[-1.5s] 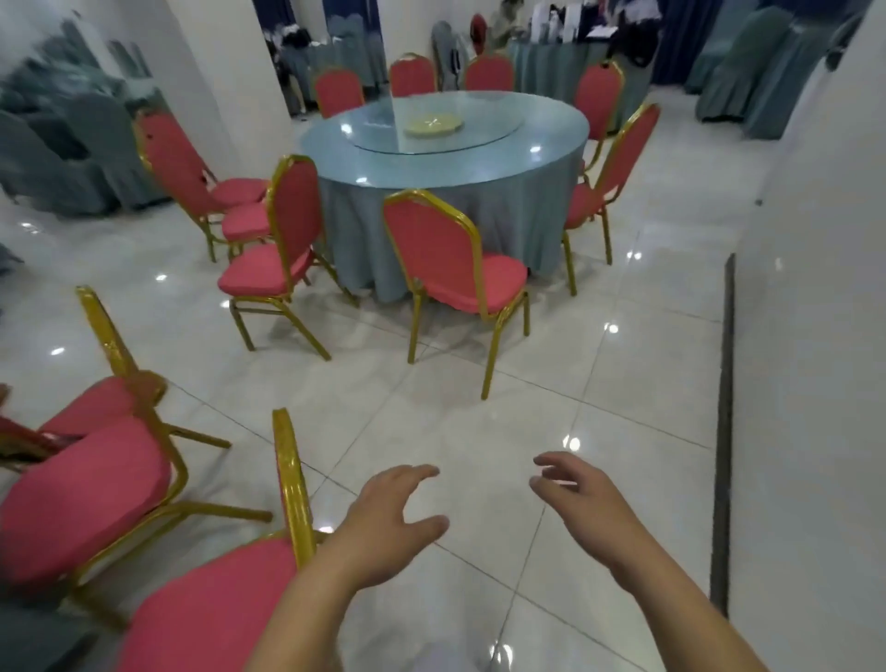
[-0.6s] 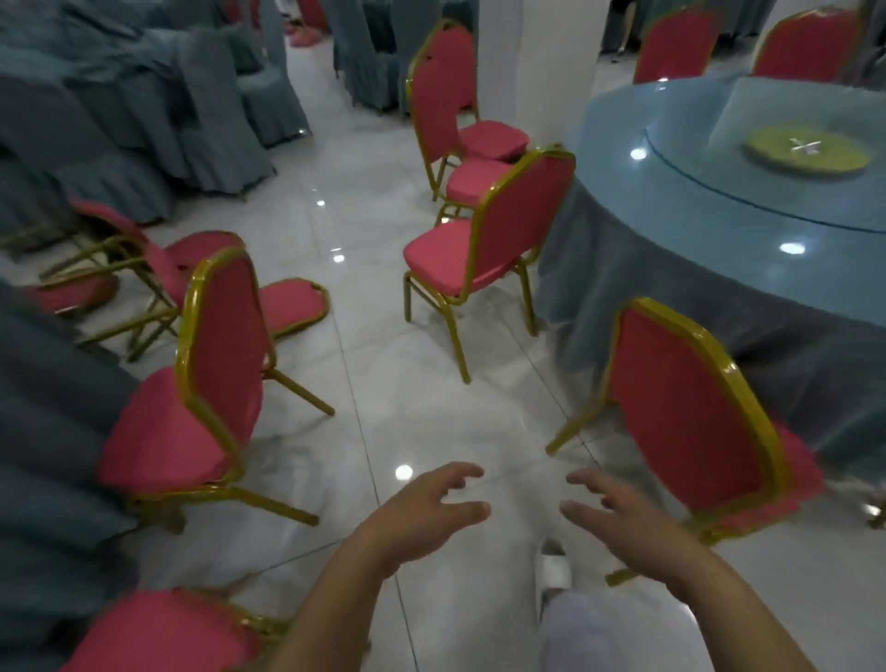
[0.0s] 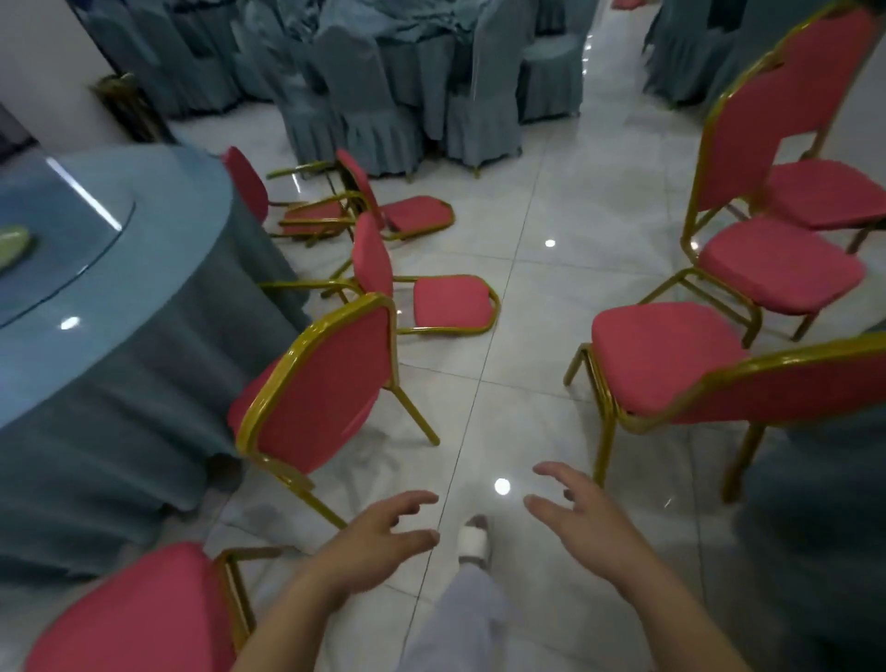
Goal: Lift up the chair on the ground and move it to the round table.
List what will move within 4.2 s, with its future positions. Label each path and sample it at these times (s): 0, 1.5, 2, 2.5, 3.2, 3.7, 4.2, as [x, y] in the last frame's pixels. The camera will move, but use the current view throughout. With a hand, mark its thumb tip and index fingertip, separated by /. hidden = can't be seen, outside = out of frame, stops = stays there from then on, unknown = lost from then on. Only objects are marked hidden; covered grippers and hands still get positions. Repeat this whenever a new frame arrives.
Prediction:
red chair with gold frame: [408, 294] [408, 294] [408, 294] [408, 294] [408, 294] [423, 274] [421, 182]
left hand: [438, 527]/[439, 493] [494, 150]/[484, 151] [448, 166]/[444, 175] [544, 184]/[549, 199] [482, 305]/[487, 317] [488, 291]/[485, 302] [482, 192]/[482, 205]
right hand: [525, 491]/[530, 463] [523, 100]/[518, 101] [481, 82]/[475, 86] [465, 138]/[460, 145] [461, 264]/[465, 267] [457, 243]/[465, 249] [452, 136]/[457, 144]

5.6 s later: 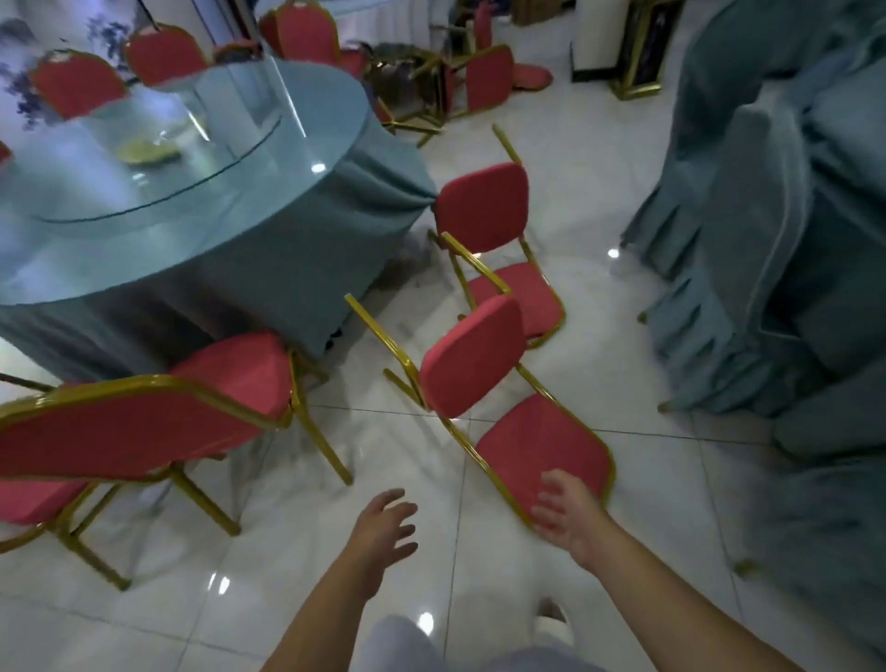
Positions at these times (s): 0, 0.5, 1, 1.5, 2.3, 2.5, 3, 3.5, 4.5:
red chair with gold frame: [496, 395] [496, 395] [496, 395] [513, 435] [462, 351] [431, 327] [420, 318] [384, 318] [384, 318]
left hand: [413, 507]/[409, 495] [505, 427]/[506, 421] [563, 443]/[565, 442] [596, 503]/[608, 505] [571, 416]/[593, 426] [538, 343]/[546, 336] [451, 250]/[455, 269] [434, 155]/[441, 178] [574, 106]/[576, 106]
right hand: [537, 475]/[534, 480] [690, 498]/[680, 505] [570, 529]/[573, 536] [578, 528]/[575, 537] [523, 443]/[531, 443] [481, 375]/[496, 376] [443, 271]/[453, 271] [509, 197]/[506, 203] [621, 55]/[617, 58]

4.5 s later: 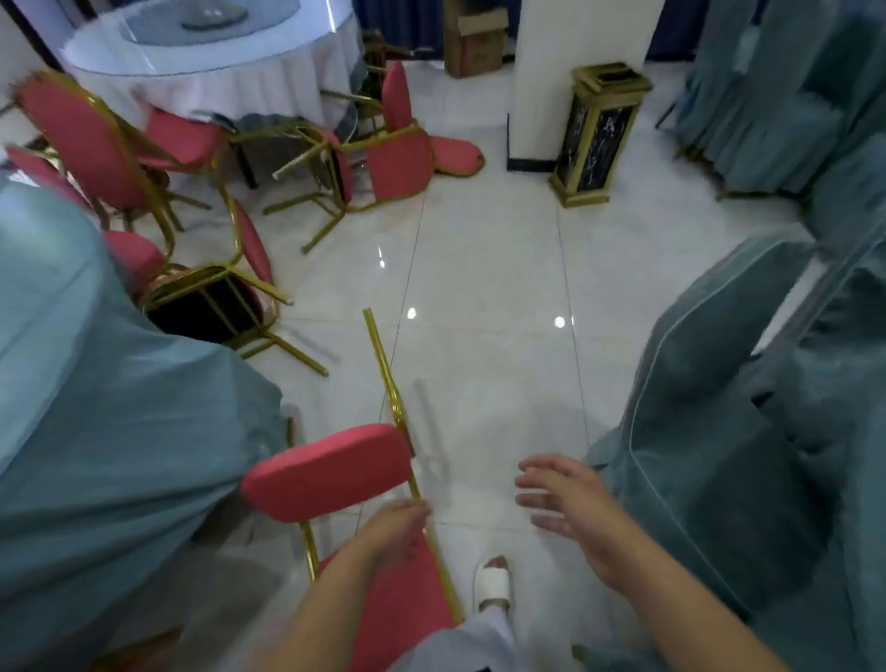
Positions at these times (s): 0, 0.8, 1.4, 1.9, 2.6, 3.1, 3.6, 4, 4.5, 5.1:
red chair with gold frame: [353, 513] [353, 513] [353, 513] [353, 513] [353, 513] [355, 496] [355, 511] [379, 598] [330, 584] [243, 549]
left hand: [430, 515]/[434, 516] [348, 363]/[355, 370] [343, 350]/[347, 351] [409, 302]/[413, 306] [433, 364]/[433, 362] [388, 438]/[398, 428] [389, 462]/[390, 464] [409, 508]/[404, 511] [318, 414]/[338, 440] [275, 296]/[270, 315]
right hand: [524, 472]/[516, 467] [401, 220]/[396, 225] [303, 211]/[303, 218] [283, 241]/[283, 244] [322, 328]/[300, 335] [318, 462]/[306, 456] [324, 480]/[306, 487] [316, 533]/[301, 547] [227, 468]/[213, 482] [243, 283]/[224, 296]

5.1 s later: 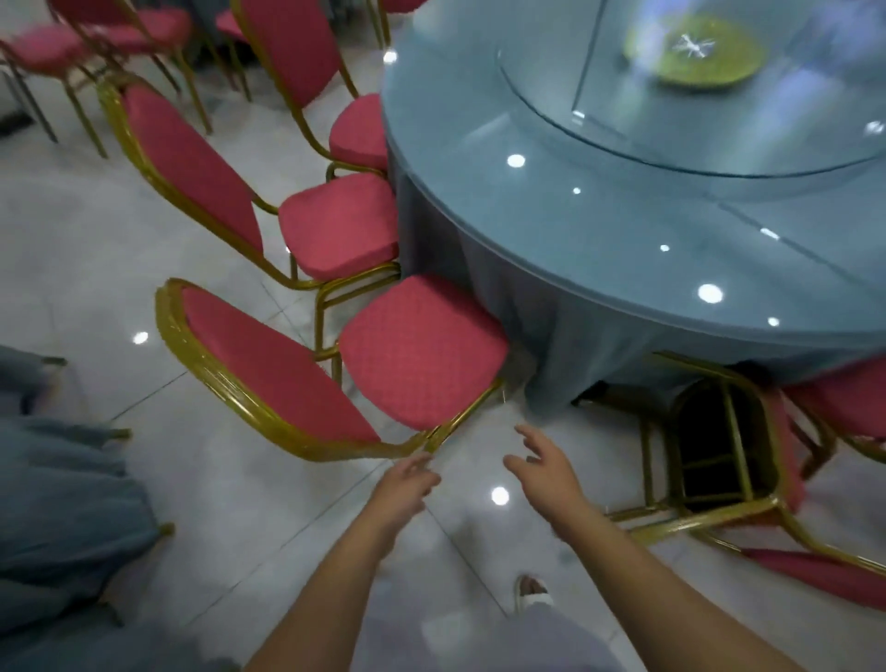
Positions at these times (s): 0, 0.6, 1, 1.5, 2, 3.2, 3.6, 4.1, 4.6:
red chair with gold frame: [748, 471] [748, 471] [748, 471] [748, 471] [708, 469] [644, 438] [707, 457] [665, 488] [615, 469]
left hand: [440, 477]/[436, 458] [586, 575]/[582, 559] outside outside outside outside outside outside outside
right hand: [506, 456]/[515, 426] [759, 599]/[759, 563] outside outside outside outside outside outside outside

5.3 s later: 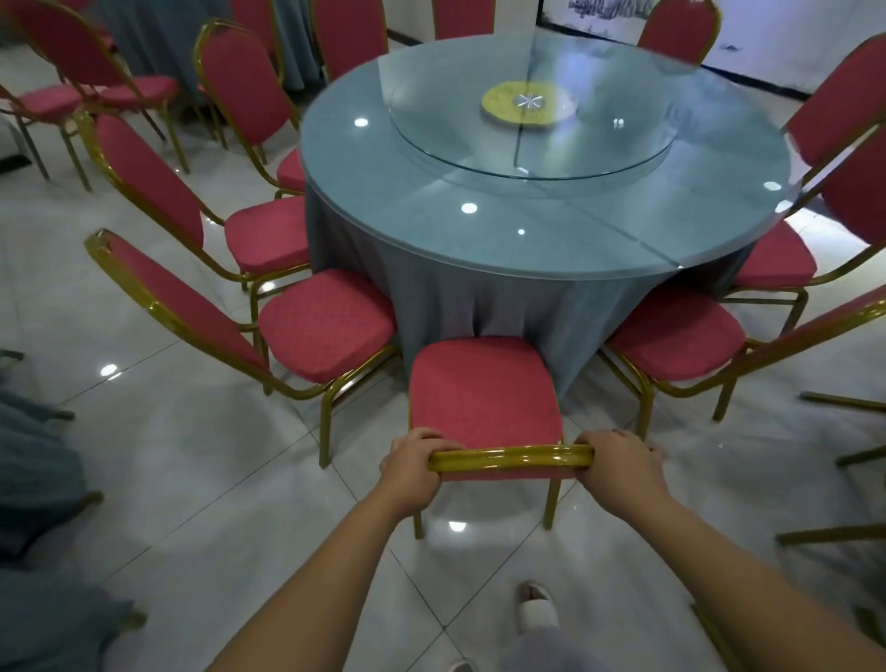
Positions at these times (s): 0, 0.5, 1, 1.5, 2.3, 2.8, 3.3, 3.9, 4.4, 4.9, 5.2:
red chair with gold frame: [487, 413] [488, 363] [486, 362] [490, 427] [508, 411] [498, 364] [495, 362] [477, 369] stops
red chair with gold frame: [709, 335] [709, 335] [709, 335] [709, 335] [709, 335] [709, 335] [709, 335] [709, 335] [709, 335] [727, 322] [727, 341]
left hand: [434, 468]/[465, 449] [430, 378]/[447, 364] [414, 375]/[426, 372] [395, 497]/[417, 497] [514, 455]/[479, 412] [497, 367]/[476, 330] [494, 361]/[466, 325] [701, 387]/[693, 353] outside/[865, 313] [873, 329]/[882, 320] [874, 363]/[877, 357]
right hand: [579, 461]/[578, 464] [567, 381]/[549, 379] [573, 389]/[557, 382] [566, 540]/[554, 541] [584, 464]/[613, 420] [573, 361]/[593, 332] [576, 362]/[587, 333] [799, 452]/[808, 439] outside outside outside

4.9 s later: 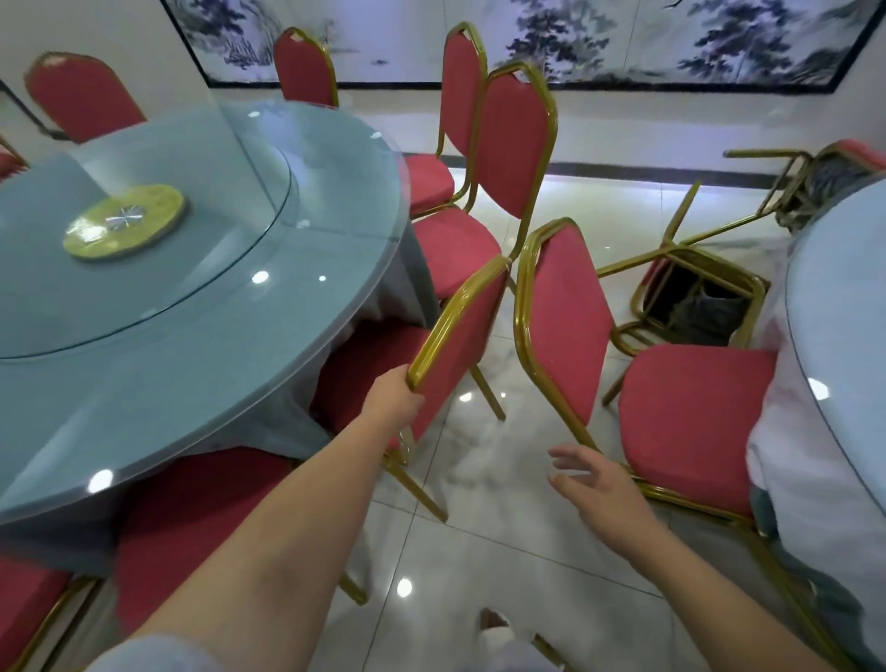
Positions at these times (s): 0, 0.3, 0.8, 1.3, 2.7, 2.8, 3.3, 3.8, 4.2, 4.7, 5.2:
red chair with gold frame: [413, 367] [416, 390] [416, 430] [426, 458] [418, 476] [414, 459] [409, 402] [413, 399] [412, 406] [405, 393] [407, 384]
left hand: [423, 400]/[425, 388] [421, 452]/[421, 443] [435, 531]/[441, 485] [420, 604]/[439, 528] [362, 633]/[382, 565] [369, 591]/[383, 530] [404, 476]/[403, 437] [433, 501]/[405, 447] [411, 492]/[416, 466] [387, 462]/[389, 431] [408, 465]/[384, 419]
right hand: [548, 473]/[546, 451] [528, 433]/[526, 411] [450, 426]/[508, 375] [446, 491]/[507, 442] [404, 539]/[467, 493] [404, 499]/[467, 454] [425, 374]/[478, 341] [445, 361]/[487, 336] [433, 398]/[479, 375] [413, 371]/[464, 351] [420, 350]/[462, 335]

